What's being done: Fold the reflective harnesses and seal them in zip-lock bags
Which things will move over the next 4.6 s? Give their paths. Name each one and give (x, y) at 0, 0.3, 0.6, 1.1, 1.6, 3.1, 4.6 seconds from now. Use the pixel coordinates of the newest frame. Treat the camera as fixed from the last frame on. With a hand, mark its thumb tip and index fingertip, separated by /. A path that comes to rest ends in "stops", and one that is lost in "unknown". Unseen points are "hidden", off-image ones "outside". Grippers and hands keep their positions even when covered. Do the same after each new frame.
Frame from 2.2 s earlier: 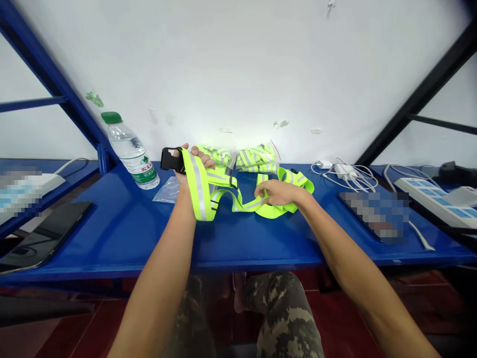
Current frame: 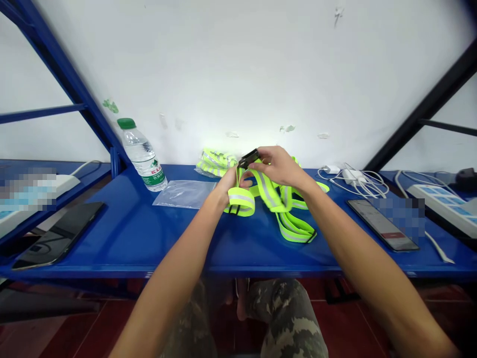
neon yellow reflective harness: (270, 197) (275, 188) (280, 184) (289, 177) (288, 180) (278, 195) (277, 170)
left hand: (251, 163)/(253, 165) (254, 172)/(257, 163) (256, 160)/(258, 162) (240, 174)/(238, 166) (234, 165)/(231, 162) (241, 171)/(239, 156) (252, 176)/(243, 158)
right hand: (251, 167)/(246, 166) (267, 144)/(268, 141) (277, 132)/(278, 135) (317, 117)/(317, 118) (311, 121)/(318, 119) (300, 154)/(304, 151) (315, 138)/(317, 137)

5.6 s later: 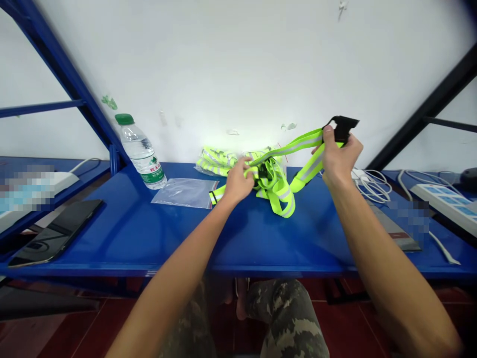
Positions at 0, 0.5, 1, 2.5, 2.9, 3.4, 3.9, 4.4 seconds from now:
neon yellow reflective harness: (276, 177) (274, 190) (268, 208) (265, 199) (270, 207) (269, 192) (270, 174) (277, 195)
left hand: (248, 174)/(252, 162) (228, 161)/(225, 151) unknown
right hand: (328, 125)/(325, 136) (304, 144)/(307, 150) (265, 176)/(269, 180) (294, 166)/(294, 164) (286, 168)/(283, 171) (303, 155)/(299, 158) (462, 99)/(429, 109) (285, 167)/(302, 170)

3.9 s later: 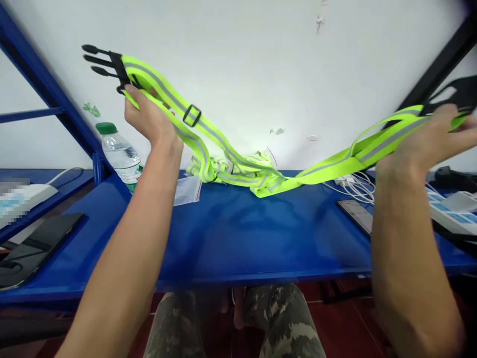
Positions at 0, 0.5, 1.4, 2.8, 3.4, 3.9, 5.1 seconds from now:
neon yellow reflective harness: (261, 179) (267, 201) (267, 205) (268, 205) (270, 212) (270, 217) (271, 211)
right hand: (428, 108)/(401, 116) (275, 173)/(290, 175) (263, 195)/(269, 187) (266, 201)/(266, 187) (265, 209)/(259, 197) (260, 216)/(255, 202) (263, 193)/(259, 188)

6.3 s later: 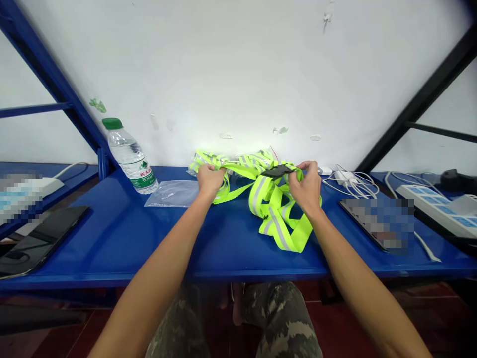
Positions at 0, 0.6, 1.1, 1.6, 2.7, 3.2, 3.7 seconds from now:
neon yellow reflective harness: (272, 199) (272, 196) (263, 181) (259, 189) (264, 208) (256, 193) (270, 78)
left hand: (227, 168)/(220, 168) (234, 179)/(237, 166) (205, 164)/(204, 156) (217, 168)/(216, 167) (217, 218)/(219, 209) (209, 172)/(192, 178) (186, 40)/(187, 48)
right hand: (295, 174)/(297, 169) (300, 179)/(301, 170) (324, 172)/(330, 159) (314, 170)/(321, 158) (301, 205)/(307, 202) (319, 223)/(327, 214) (378, 57)/(360, 48)

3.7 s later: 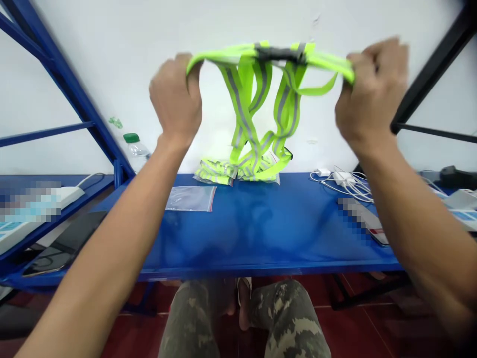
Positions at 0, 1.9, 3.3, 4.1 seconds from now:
neon yellow reflective harness: (265, 94) (272, 81) (261, 195) (259, 195)
left hand: (197, 73)/(196, 76) (232, 100)/(248, 65) (283, 223)/(273, 218) (282, 224)/(277, 217)
right hand: (350, 75)/(337, 67) (308, 93)/(307, 55) (301, 211)/(301, 214) (294, 195)/(298, 177)

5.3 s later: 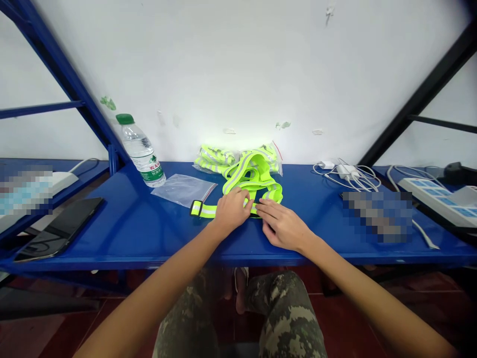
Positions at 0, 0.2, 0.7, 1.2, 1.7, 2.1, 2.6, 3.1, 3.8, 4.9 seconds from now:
neon yellow reflective harness: (250, 186) (249, 187) (246, 189) (254, 182) (249, 186) (247, 184) (247, 186) (246, 188) (243, 190) (248, 196)
left hand: (250, 200)/(248, 201) (250, 201)/(246, 199) (213, 208)/(202, 193) (253, 193)/(255, 176) (263, 216)/(265, 216) (264, 216)/(264, 209) (258, 213)/(264, 204) (259, 219)/(263, 208) (254, 212)/(248, 215) (255, 204)/(255, 204)
right hand: (264, 221)/(252, 213) (261, 222)/(250, 214) (262, 219)/(251, 213) (264, 220)/(251, 213) (271, 225)/(265, 218) (276, 214)/(268, 208) (269, 220)/(264, 204) (269, 217)/(262, 209) (257, 216)/(256, 209) (258, 233)/(256, 216)

